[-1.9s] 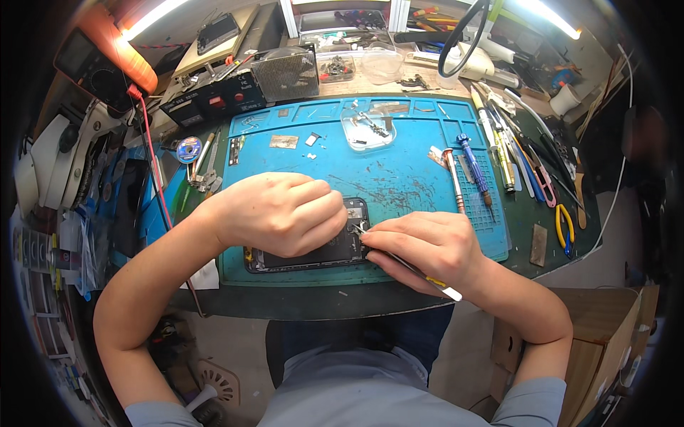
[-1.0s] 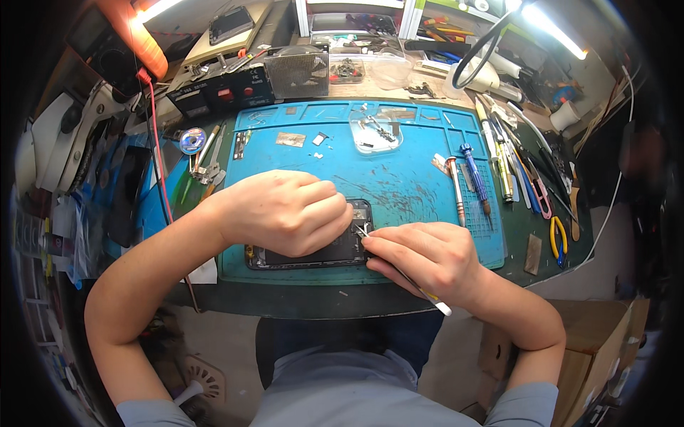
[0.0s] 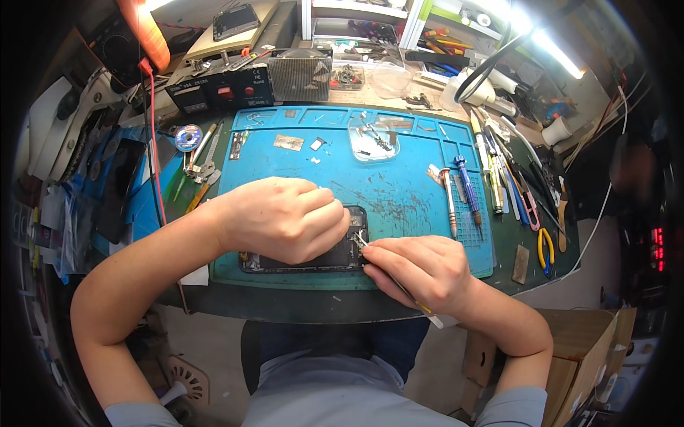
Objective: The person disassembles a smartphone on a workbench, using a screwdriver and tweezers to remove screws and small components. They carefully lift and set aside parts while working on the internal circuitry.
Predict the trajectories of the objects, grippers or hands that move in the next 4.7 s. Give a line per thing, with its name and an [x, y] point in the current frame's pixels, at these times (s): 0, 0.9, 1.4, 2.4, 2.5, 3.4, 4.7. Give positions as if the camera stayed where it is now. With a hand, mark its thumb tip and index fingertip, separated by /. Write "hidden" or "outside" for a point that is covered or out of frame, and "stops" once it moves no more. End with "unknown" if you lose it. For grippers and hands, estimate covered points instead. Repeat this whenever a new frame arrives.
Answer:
opened black smartphone: [303, 241] [303, 241] [311, 249] [312, 271] [313, 273] stops
metal tweezers with yellow mark: [401, 287] [398, 290] [424, 265] [418, 244] [408, 257] [377, 269] [391, 274]
left hand: [315, 225]/[334, 210] [317, 224]/[335, 210] [315, 221]/[329, 208] [293, 216]/[349, 178] [293, 221]/[345, 179] [305, 226]/[347, 181] [306, 222]/[347, 179]
right hand: [372, 264]/[373, 251] [372, 267]/[370, 252] [392, 247]/[395, 225] [383, 241]/[386, 211] [375, 245]/[374, 219] [346, 260]/[344, 237] [359, 250]/[357, 234]

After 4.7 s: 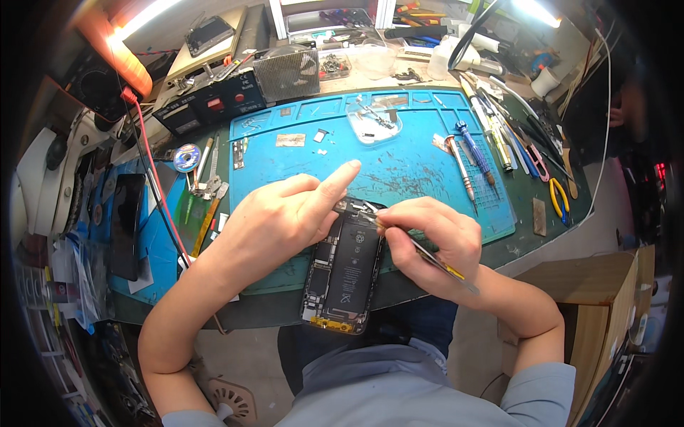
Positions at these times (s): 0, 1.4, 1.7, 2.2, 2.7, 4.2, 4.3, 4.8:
opened black smartphone: [345, 268] [343, 244] [347, 244] [348, 245] [346, 244] stops
metal tweezers with yellow mark: [420, 249] [447, 249] [441, 259] [436, 260] [441, 264] [439, 267] [440, 268] [437, 262]
left hand: [323, 216]/[358, 164] [347, 244]/[363, 190] [362, 221]/[381, 183] [363, 227]/[384, 179] [369, 236]/[386, 173] [365, 234]/[381, 176] [368, 232]/[381, 177] [368, 234]/[378, 183]
right hand: [384, 232]/[379, 217] [413, 253]/[414, 229] [408, 253]/[408, 242] [404, 257]/[401, 241] [409, 256]/[409, 242] [411, 255]/[413, 244] [412, 255]/[414, 243] [410, 251]/[412, 237]

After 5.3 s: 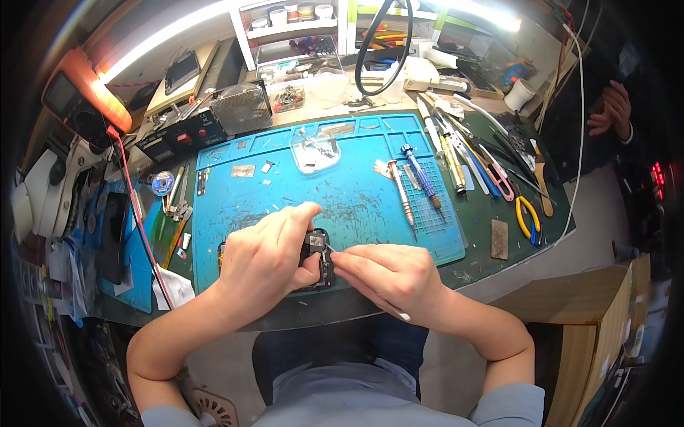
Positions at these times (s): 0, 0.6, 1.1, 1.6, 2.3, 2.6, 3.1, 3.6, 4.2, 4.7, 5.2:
opened black smartphone: [278, 263] [278, 262] [277, 263] [277, 263] [281, 262] [278, 263] [278, 263] [278, 263] [294, 274] [277, 277] [277, 277]
metal tweezers with yellow mark: [368, 286] [372, 279] [373, 280] [369, 278] [375, 276] [377, 273] [374, 276] [381, 260] [396, 217] [361, 259] [356, 271]
small square camera module: [316, 241] [316, 241] [317, 243] [314, 242] [304, 240] [275, 202] [244, 155] stops
left hand: [309, 257]/[313, 212] [307, 252]/[315, 210] [307, 252]/[314, 212] [306, 255]/[311, 214] [300, 256]/[305, 207] [262, 184]/[256, 147] [241, 166]/[228, 124] [279, 271]/[280, 214] [289, 306]/[319, 231] [277, 309]/[304, 236] [279, 314]/[306, 242]
right hand: [342, 276]/[340, 259] [342, 269]/[342, 256] [344, 269]/[342, 256] [341, 269]/[338, 256] [343, 266]/[344, 254] [347, 262]/[349, 249] [346, 263]/[350, 247] [361, 246]/[362, 230] [378, 225]/[368, 201] [362, 269]/[346, 259] [361, 273]/[344, 268]

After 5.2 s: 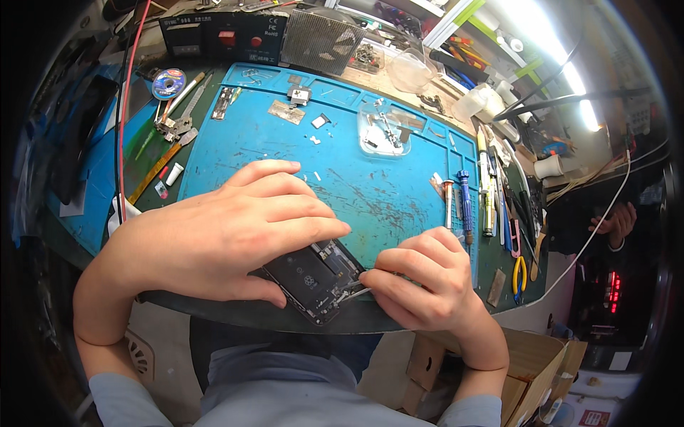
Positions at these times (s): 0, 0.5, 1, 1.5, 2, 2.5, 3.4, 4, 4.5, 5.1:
opened black smartphone: [299, 269] [301, 269] [301, 269] [300, 270] [304, 259] [303, 257] [300, 249] [296, 249] [290, 245] [294, 251]
metal tweezers with yellow mark: [383, 282] [382, 282] [382, 277] [384, 275] [465, 273] [400, 333] [383, 339] [375, 338] [376, 342] [417, 325]
left hand: [275, 308]/[343, 234] [277, 311]/[343, 230] [277, 311]/[342, 228] [277, 310]/[343, 228] [291, 291]/[341, 221] [289, 296]/[337, 222] [300, 314]/[373, 242] [318, 271]/[361, 271] [317, 271]/[338, 266] [324, 269]/[339, 262]
right hand: [383, 284]/[373, 276] [380, 285]/[370, 275] [376, 284]/[368, 274] [378, 276]/[371, 267] [430, 296]/[435, 235] [372, 325]/[365, 315] [373, 332]/[357, 317] [365, 331]/[350, 318] [363, 329]/[354, 319] [373, 307]/[390, 289]

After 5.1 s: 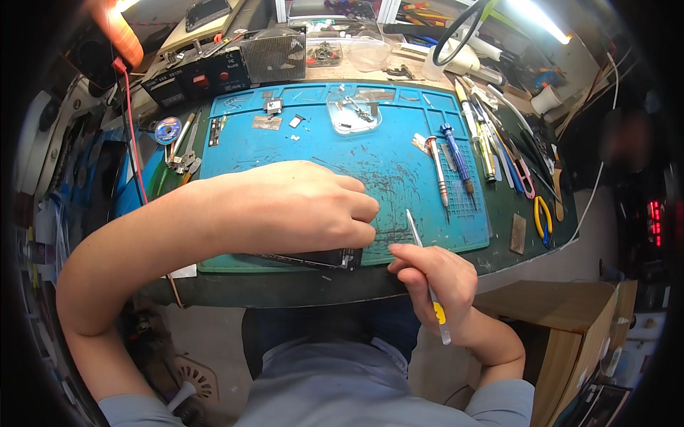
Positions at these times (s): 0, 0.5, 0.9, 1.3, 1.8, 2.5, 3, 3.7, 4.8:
opened black smartphone: [299, 235] [301, 234] [302, 236] [296, 230] [308, 241] [307, 255] [308, 257] [310, 255] [316, 253]
metal tweezers with yellow mark: [430, 283] [384, 283] [383, 284] [377, 280] [393, 240] [394, 242] [392, 240] [404, 236] [318, 120]
small black and silver bracket: hidden hidden hidden hidden hidden [357, 219] [358, 217] [361, 211] [262, 133]
left hand: [330, 245]/[341, 237] [336, 246]/[342, 234] [320, 242]/[355, 209] [284, 266]/[315, 192] [328, 266]/[304, 193] [331, 212]/[368, 177] [331, 210]/[366, 162] [330, 207]/[366, 151] [228, 151]/[231, 113]
right hand: [385, 273]/[394, 252] [346, 267]/[370, 268] [346, 264]/[369, 267] [340, 262]/[359, 261] [363, 221]/[372, 212] [363, 231]/[376, 218] [369, 227]/[378, 221] [373, 220]/[386, 212] [319, 101]/[319, 92]

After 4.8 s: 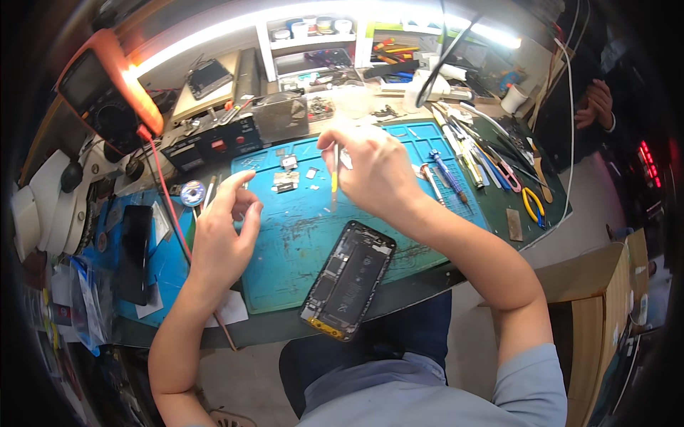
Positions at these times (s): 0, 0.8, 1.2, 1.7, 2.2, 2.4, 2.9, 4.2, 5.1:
opened black smartphone: [348, 281] [328, 261] [335, 260] [337, 263] [342, 251] stops
metal tweezers with yellow mark: [336, 171] [432, 169] [467, 184] [459, 175] stops
blue precision screwdriver: [449, 177] [449, 177] [449, 177] [449, 177] [457, 168] [469, 164] [404, 229] [389, 244] [392, 244]
left hand: [254, 207]/[252, 173] [320, 299]/[324, 221] [338, 295]/[335, 221] [337, 297]/[343, 228] [341, 276]/[343, 203] [340, 241]/[343, 223] [377, 262]/[377, 254] stops
right hand: [327, 153]/[325, 146] [398, 156]/[397, 141] [458, 165]/[449, 163] [468, 151]/[470, 146] [458, 177]/[458, 145] [457, 171]/[455, 118] [393, 245]/[379, 206] [396, 249]/[372, 229] [404, 254]/[376, 224]

